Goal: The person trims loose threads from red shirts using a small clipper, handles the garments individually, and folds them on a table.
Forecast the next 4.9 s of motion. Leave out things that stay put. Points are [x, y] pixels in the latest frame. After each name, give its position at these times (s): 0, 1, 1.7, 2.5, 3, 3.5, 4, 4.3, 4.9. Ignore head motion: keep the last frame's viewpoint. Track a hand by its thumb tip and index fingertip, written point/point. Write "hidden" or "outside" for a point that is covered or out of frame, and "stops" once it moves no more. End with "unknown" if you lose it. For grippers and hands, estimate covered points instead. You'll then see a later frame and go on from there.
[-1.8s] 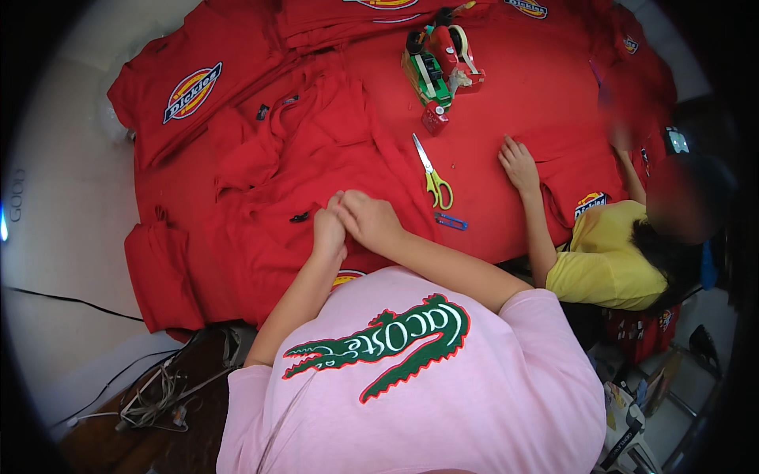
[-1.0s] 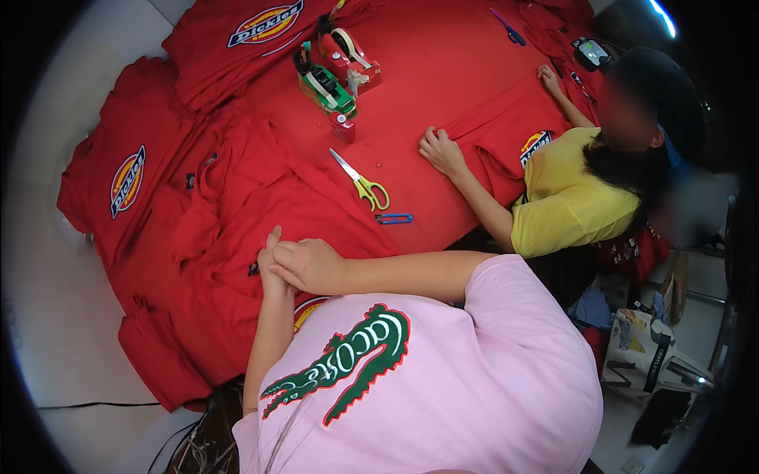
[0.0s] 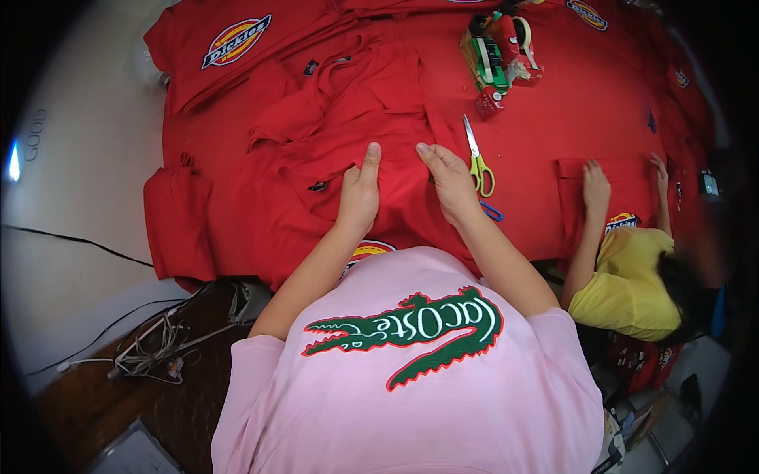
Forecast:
red Dickies T-shirt: [397, 207] [398, 208] [338, 211] [341, 209] [399, 206] [335, 207] [399, 198] [394, 196] [387, 196]
left hand: [370, 144]/[368, 184] [393, 161]/[399, 157] [388, 152]/[396, 157] [391, 157]/[399, 166] [376, 132]/[402, 142] [387, 142]/[393, 157] [380, 133]/[399, 142] [369, 135]/[402, 136] [374, 143]/[395, 139]
right hand: [421, 145]/[421, 164] [426, 155]/[420, 158] [392, 169]/[403, 168] [393, 162]/[406, 171] [422, 145]/[422, 172] [380, 182]/[392, 181] [463, 98]/[472, 107] [537, 66]/[543, 69] [539, 62]/[538, 61]

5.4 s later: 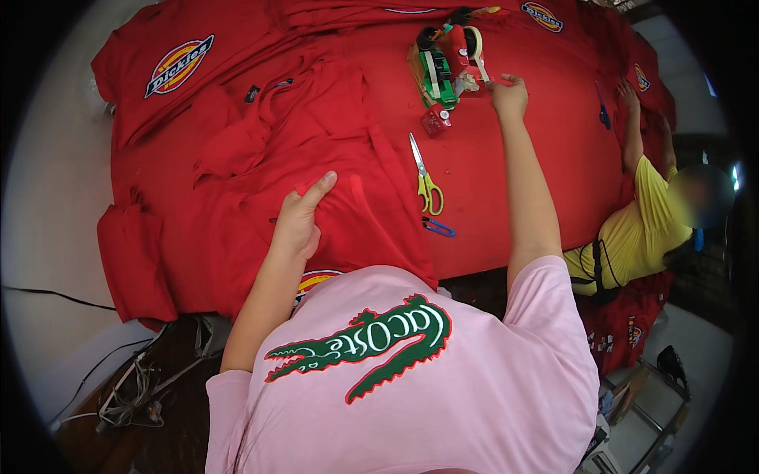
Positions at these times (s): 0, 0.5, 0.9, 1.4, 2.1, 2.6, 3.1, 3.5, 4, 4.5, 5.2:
red Dickies T-shirt: [344, 228] [342, 230] [344, 230] [349, 236] [355, 229] [346, 230] [349, 242] [352, 237] [345, 249] [312, 246] [317, 241]
small piece of masking tape: hidden [491, 92] [389, 168] [375, 180] [358, 195] [351, 195] [341, 205] [368, 189] [360, 200] [359, 162] [354, 161]
left hand: [329, 176]/[332, 175] [316, 177]/[339, 173] [327, 182]/[346, 180] [329, 188]/[344, 183] [339, 191]/[350, 189] [355, 189]/[358, 190] [340, 178]/[344, 196] [299, 191]/[320, 201] [322, 205]/[335, 194] [225, 273]/[222, 267] [249, 304]/[241, 296]
right hand: [487, 83]/[502, 78] [493, 92]/[509, 92] [399, 161]/[410, 148] [363, 189]/[374, 176] [369, 178]/[364, 185] [372, 175]/[370, 181] [359, 197]/[368, 194] [385, 182]/[383, 184] [382, 202]/[388, 189] [423, 258]/[428, 245] [401, 309]/[416, 291]

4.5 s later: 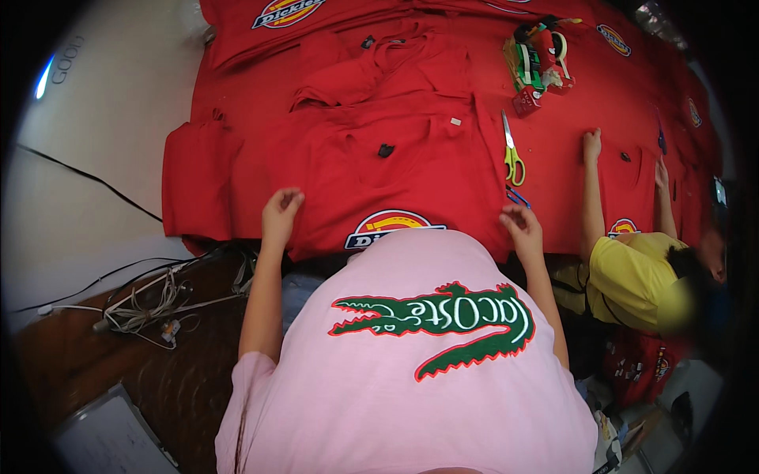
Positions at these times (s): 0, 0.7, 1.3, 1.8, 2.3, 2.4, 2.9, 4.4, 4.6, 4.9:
red Dickies T-shirt: [397, 190] [396, 193] [576, 357] [570, 454] [607, 464] [614, 457] [655, 426] [668, 405] [648, 445] [646, 456]
left hand: [303, 197]/[301, 192] [311, 244]/[302, 237] [418, 246]/[422, 195] [636, 387]/[645, 387] [685, 406]/[691, 405] [684, 410]/[694, 407] [704, 356]/[704, 351] unknown
right hand: [501, 218]/[506, 208] [470, 268]/[483, 257] [599, 438]/[630, 425] outside outside outside outside [657, 452]/[654, 451] unknown

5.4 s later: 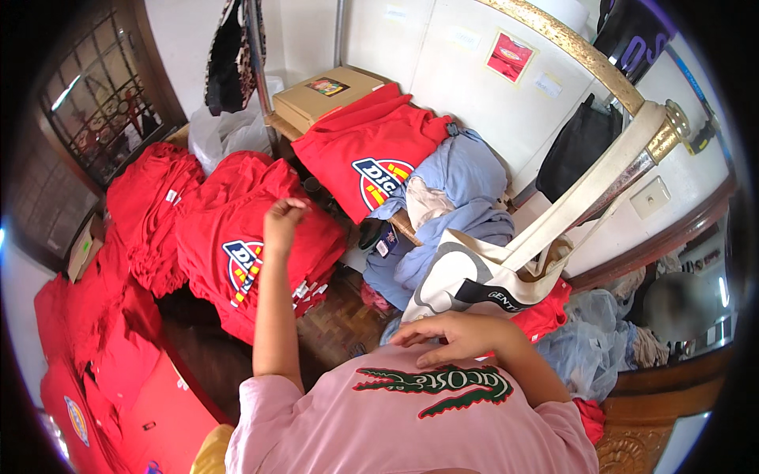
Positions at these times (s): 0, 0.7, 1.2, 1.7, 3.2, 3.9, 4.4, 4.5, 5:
left hand: [304, 207]/[305, 204] [399, 384]/[397, 379] outside outside outside outside unknown
right hand: [418, 365]/[395, 344] [480, 428]/[463, 425] outside outside outside outside outside outside outside

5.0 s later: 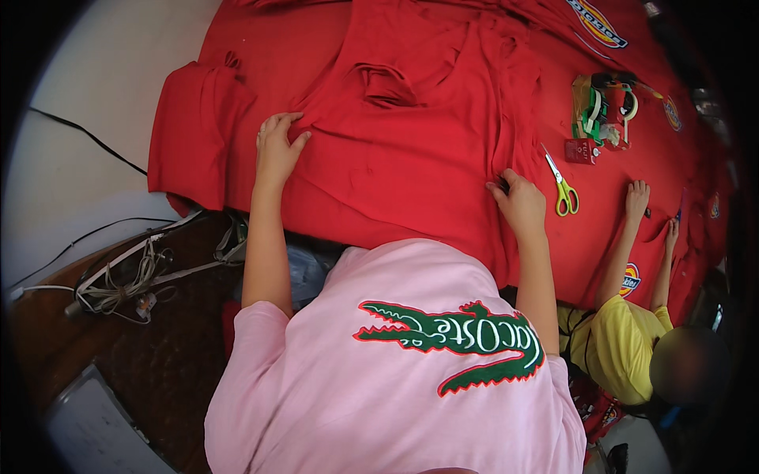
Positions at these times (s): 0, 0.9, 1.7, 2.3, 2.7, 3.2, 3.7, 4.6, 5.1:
red Dickies T-shirt: [397, 154] [423, 220] [438, 202] [479, 114] [464, 130] [464, 130] [419, 106] [562, 197] [485, 178]
small blue thread clipper: [503, 185] hidden hidden hidden [549, 226] stops
left hand: [305, 131]/[297, 118] [318, 226]/[311, 214] [315, 220]/[311, 216] outside [432, 171]/[449, 152] [374, 263]/[373, 264] [343, 330]/[338, 324] [575, 189]/[612, 66] [457, 188]/[468, 164]
right hand: [491, 185]/[505, 176] [536, 217]/[538, 207] [528, 254]/[541, 257] [633, 75]/[633, 78] [545, 224]/[555, 209] [472, 193]/[474, 177] [486, 165]/[486, 165] [541, 162]/[547, 145] [625, 139]/[581, 127]

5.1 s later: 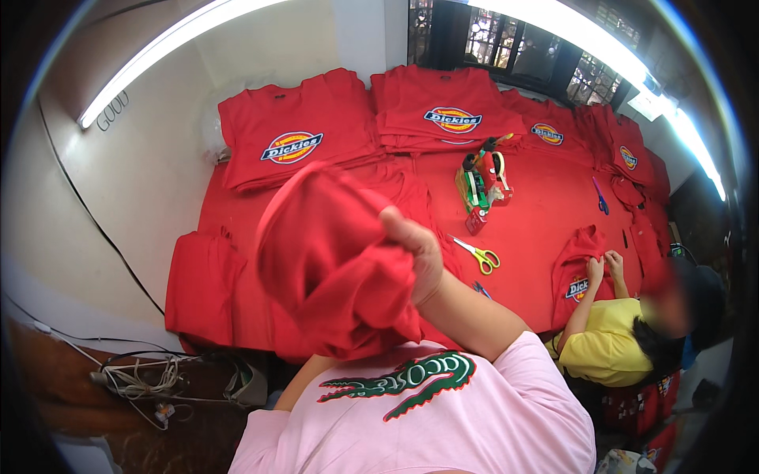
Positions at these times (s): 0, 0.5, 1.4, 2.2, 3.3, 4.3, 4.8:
red Dickies T-shirt: [338, 267] [370, 322] [344, 284] [320, 289] [363, 289] [363, 289] [358, 293]
left hand: [380, 296]/[387, 278] [383, 314]/[408, 314] [182, 282]/[178, 276] [62, 251]/[55, 229] [303, 331]/[297, 324] [293, 340]/[290, 342] [325, 280]/[329, 277]
right hand: [390, 210]/[357, 223] [393, 254]/[378, 250] [548, 253]/[537, 253] [684, 205]/[685, 176] [444, 321]/[443, 314] [465, 302]/[468, 314] [460, 284]/[446, 279]

